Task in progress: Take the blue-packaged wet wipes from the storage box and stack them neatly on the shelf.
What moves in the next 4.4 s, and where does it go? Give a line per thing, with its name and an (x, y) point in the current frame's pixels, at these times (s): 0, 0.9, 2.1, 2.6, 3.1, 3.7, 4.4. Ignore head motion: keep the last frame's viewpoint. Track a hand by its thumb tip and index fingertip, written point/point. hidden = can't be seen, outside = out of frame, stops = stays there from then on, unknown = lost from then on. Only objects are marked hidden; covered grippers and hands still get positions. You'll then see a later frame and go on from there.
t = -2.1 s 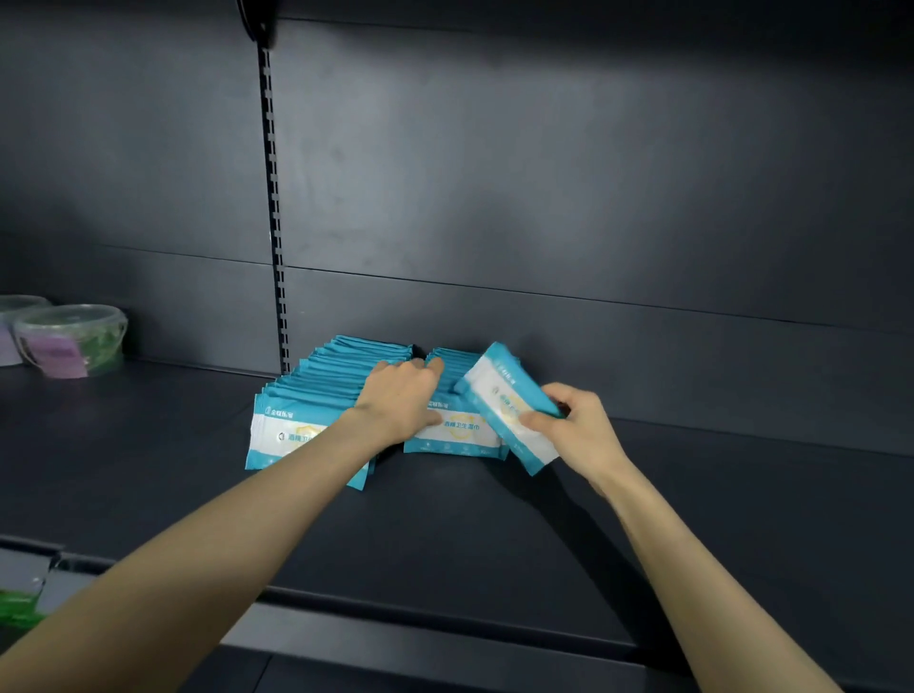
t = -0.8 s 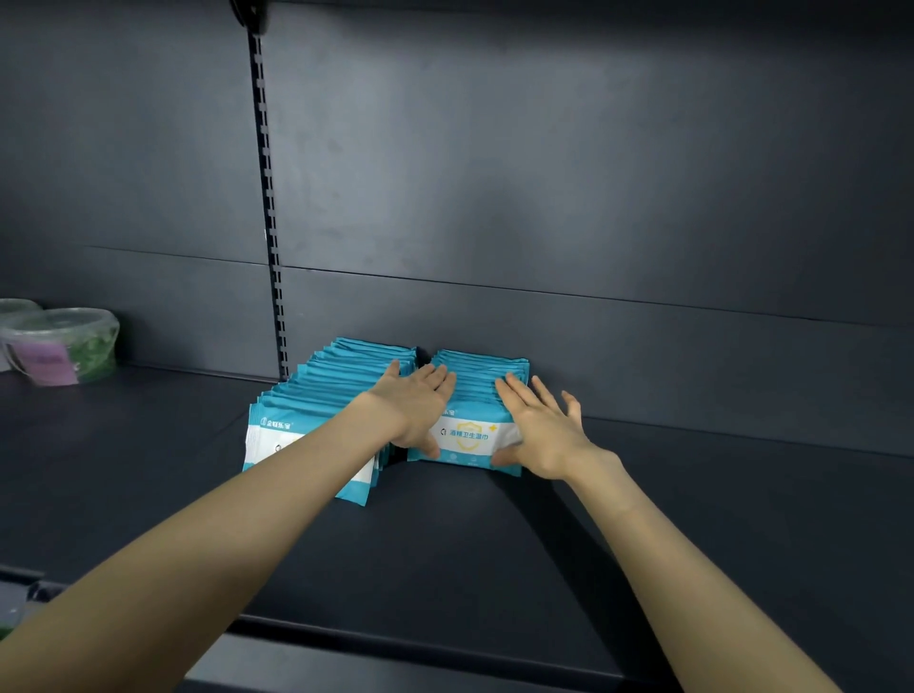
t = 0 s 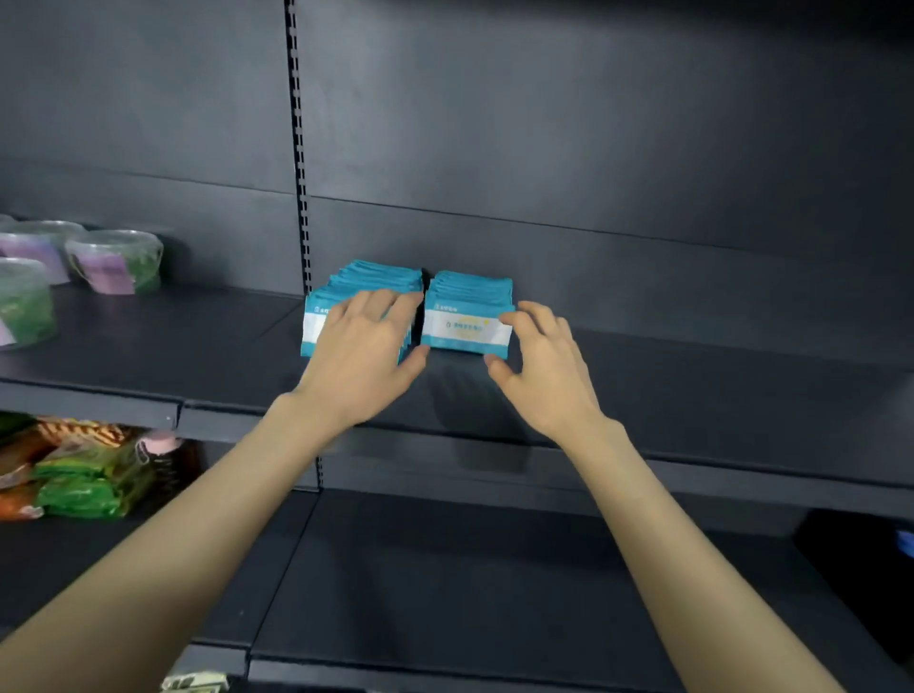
blue wet wipes pack: hidden outside outside outside outside outside (350, 446)
blue wet wipes pack: hidden outside outside outside outside outside (456, 483)
left hand: (425, 345)/(415, 299) outside outside outside outside outside (372, 433)/(375, 417)
right hand: (489, 352)/(503, 311) outside outside outside outside outside (480, 477)/(485, 446)

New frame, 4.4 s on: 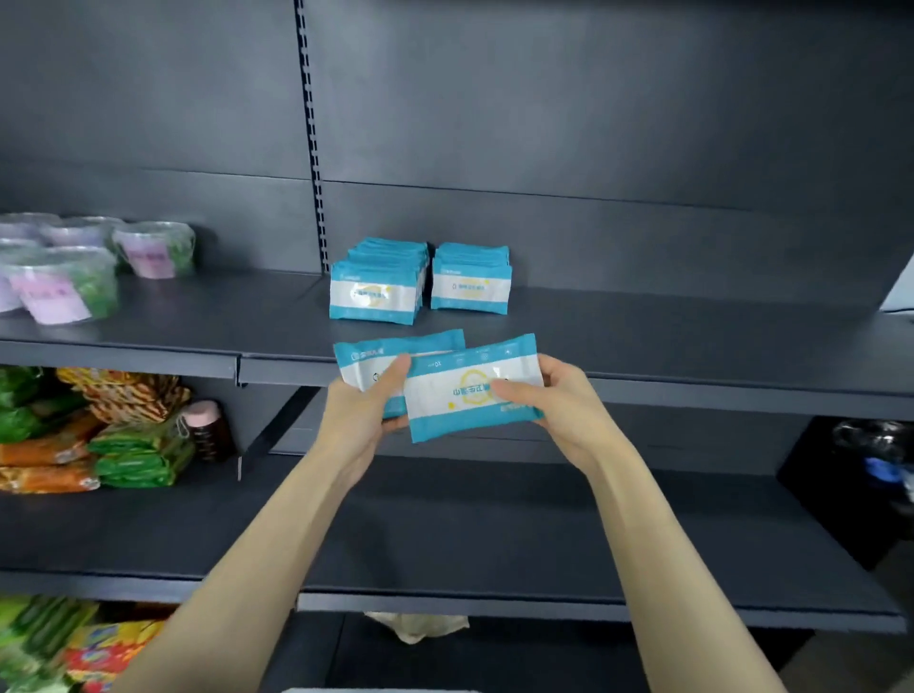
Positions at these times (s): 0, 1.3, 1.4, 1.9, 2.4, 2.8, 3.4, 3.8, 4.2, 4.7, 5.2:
blue wet wipes pack: (388, 366) (479, 284) (477, 287) (465, 285) hidden hidden hidden hidden hidden hidden hidden
blue wet wipes pack: (473, 387) (537, 294) (533, 290) (504, 275) (466, 295) stops
left hand: (404, 358)/(404, 349) (462, 272)/(465, 265) (453, 273)/(459, 268) (446, 268)/(449, 236) (454, 293)/(455, 255) (450, 294)/(457, 251) (452, 294)/(458, 254) (453, 295)/(457, 257) (452, 296)/(458, 249) (462, 293)/(458, 251) (439, 244)/(435, 206)
right hand: (491, 385)/(493, 364) (533, 291)/(538, 273) (527, 287)/(537, 273) (514, 280)/(511, 257) (479, 290)/(482, 250) (484, 298)/(486, 253) (484, 300)/(487, 254) (486, 310)/(481, 253) (486, 309)/(481, 253) (483, 308)/(482, 253) (492, 269)/(498, 230)

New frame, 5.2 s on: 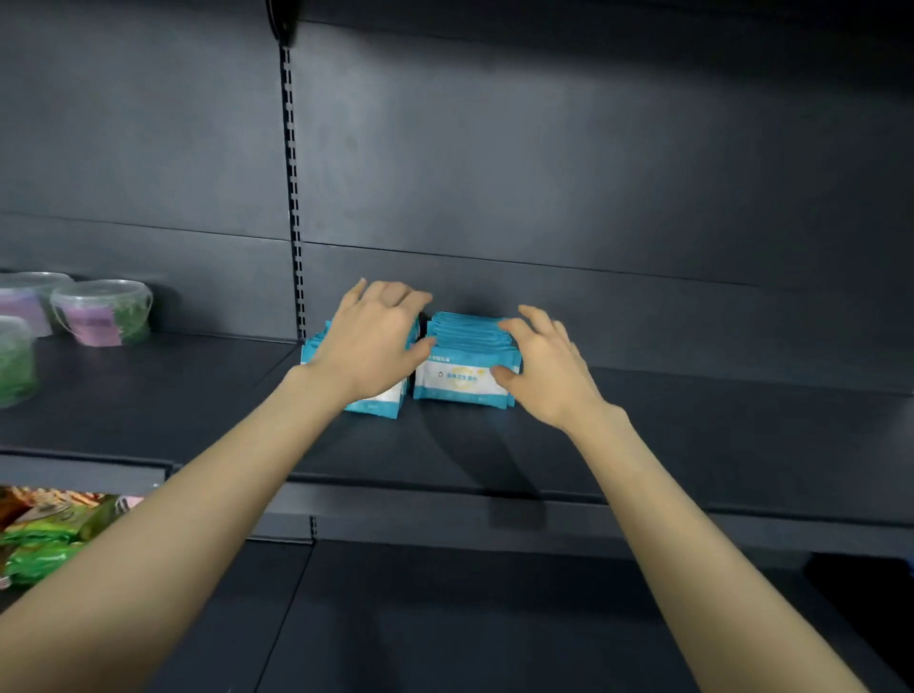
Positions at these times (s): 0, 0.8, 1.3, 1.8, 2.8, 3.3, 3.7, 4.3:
blue wet wipes pack: hidden outside outside outside outside outside outside (431, 429)
blue wet wipes pack: hidden outside outside outside outside outside outside (537, 459)
left hand: (432, 334)/(429, 287) outside outside outside outside outside outside (406, 411)/(402, 412)
right hand: (496, 363)/(502, 315) outside outside outside outside outside outside/(620, 675) (557, 455)/(570, 431)

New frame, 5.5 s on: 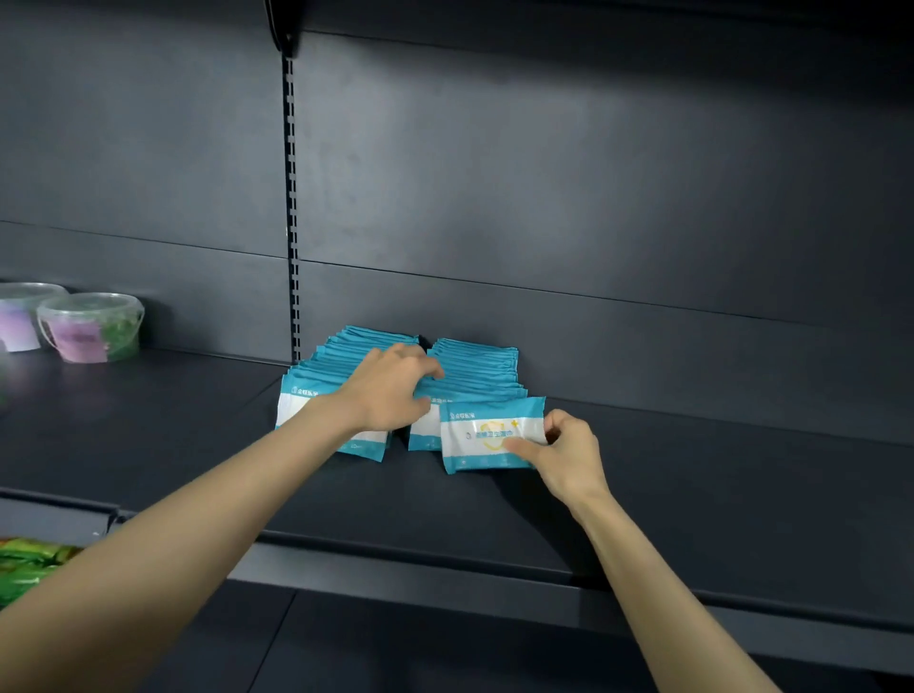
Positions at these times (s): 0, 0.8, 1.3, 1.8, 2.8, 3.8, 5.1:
blue wet wipes pack: (493, 434) (461, 431) (465, 429) stops
left hand: (429, 391)/(444, 364) (445, 426)/(440, 373) (450, 426)/(452, 366) (447, 428)/(455, 365) (355, 507)/(351, 439) outside outside
right hand: (506, 440)/(528, 439) (469, 439)/(483, 369) (474, 444)/(498, 371) (472, 440)/(494, 368) (446, 515)/(474, 447) outside outside

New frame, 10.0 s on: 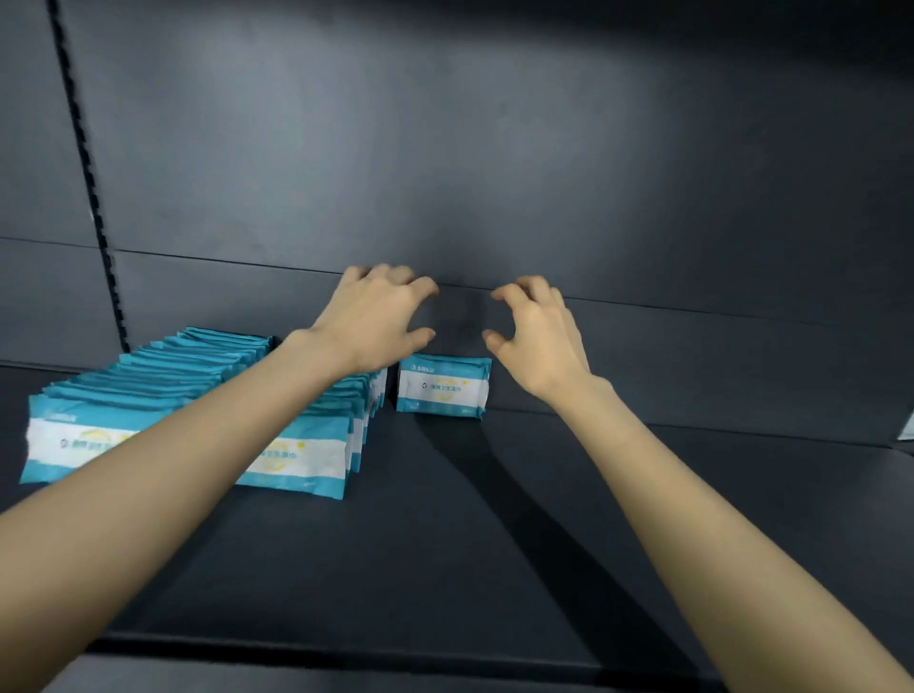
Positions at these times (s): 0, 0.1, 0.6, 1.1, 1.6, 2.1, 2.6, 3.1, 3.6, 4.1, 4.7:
blue wet wipes pack: hidden hidden hidden outside outside outside outside outside outside outside (448, 431)
blue wet wipes pack: hidden hidden hidden outside outside outside outside outside outside outside (541, 483)
left hand: (437, 323)/(436, 280) (438, 340)/(434, 285) outside outside outside outside outside outside outside outside (421, 438)/(412, 415)
right hand: (487, 327)/(496, 288) (498, 333)/(508, 288) outside outside outside outside outside outside outside outside (562, 493)/(568, 457)

